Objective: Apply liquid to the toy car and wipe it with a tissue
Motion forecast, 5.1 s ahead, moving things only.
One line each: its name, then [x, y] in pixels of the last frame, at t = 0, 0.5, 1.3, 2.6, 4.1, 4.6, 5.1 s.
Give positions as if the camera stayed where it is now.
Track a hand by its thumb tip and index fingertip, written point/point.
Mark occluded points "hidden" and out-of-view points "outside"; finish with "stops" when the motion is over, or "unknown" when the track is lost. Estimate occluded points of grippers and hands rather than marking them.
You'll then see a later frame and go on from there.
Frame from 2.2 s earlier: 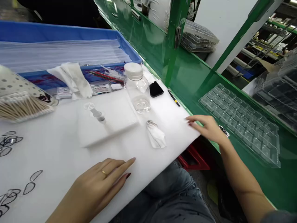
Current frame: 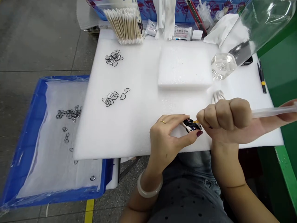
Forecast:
clear syringe with orange tip: [241, 115] [238, 116] [268, 118] [237, 125] hidden hidden [202, 46]
left hand: [200, 130]/[191, 118] [199, 129]/[191, 119] [201, 130]/[192, 118] [201, 132]/[192, 121] [201, 131]/[193, 120] [201, 132]/[194, 120] [198, 138]/[193, 123]

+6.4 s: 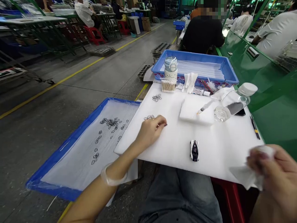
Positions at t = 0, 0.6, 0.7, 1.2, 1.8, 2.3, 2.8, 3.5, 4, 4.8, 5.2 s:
crumpled white tissue: [252, 170] [206, 179] [205, 177] [196, 153] [196, 156] [211, 155] [209, 155] [207, 157] stops
small black-rimmed clear window piece: hidden [196, 159] [195, 159] [191, 154] [190, 156] [188, 154] hidden hidden hidden hidden hidden
left hand: [165, 125]/[167, 125] [196, 159]/[199, 155] [195, 158]/[196, 155] [189, 155]/[189, 153] [190, 157]/[188, 154] [191, 156]/[190, 154] [194, 154]/[197, 152] [193, 155]/[194, 146] [193, 155]/[195, 143] [193, 153]/[197, 144] [191, 153]/[197, 144]
right hand: [255, 150]/[254, 151] [198, 156]/[195, 164] [197, 156]/[194, 164] [198, 158]/[194, 153] [201, 162]/[197, 158] [215, 161]/[211, 158] [212, 158]/[208, 155] [201, 153]/[200, 153] stops

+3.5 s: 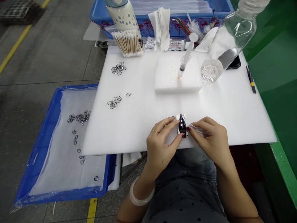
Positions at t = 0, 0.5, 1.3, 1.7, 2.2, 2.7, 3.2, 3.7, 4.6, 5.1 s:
crumpled white tissue: [197, 130] [196, 129] [198, 129] [197, 130] [196, 130] [201, 127] [192, 131] [194, 109] [212, 108] [212, 108]
left hand: [180, 131]/[180, 121] [181, 131]/[182, 117] [180, 130]/[184, 118] [178, 130]/[184, 118] [178, 130]/[184, 119] [182, 138]/[191, 124] [179, 128]/[179, 121] stops
right hand: [190, 127]/[189, 127] [191, 127]/[191, 127] [191, 127]/[190, 127] [189, 128]/[190, 128] [186, 127]/[190, 128] [199, 126]/[195, 126] [191, 133]/[185, 130] [198, 113]/[192, 107] [189, 132]/[185, 130] [194, 128]/[189, 115]

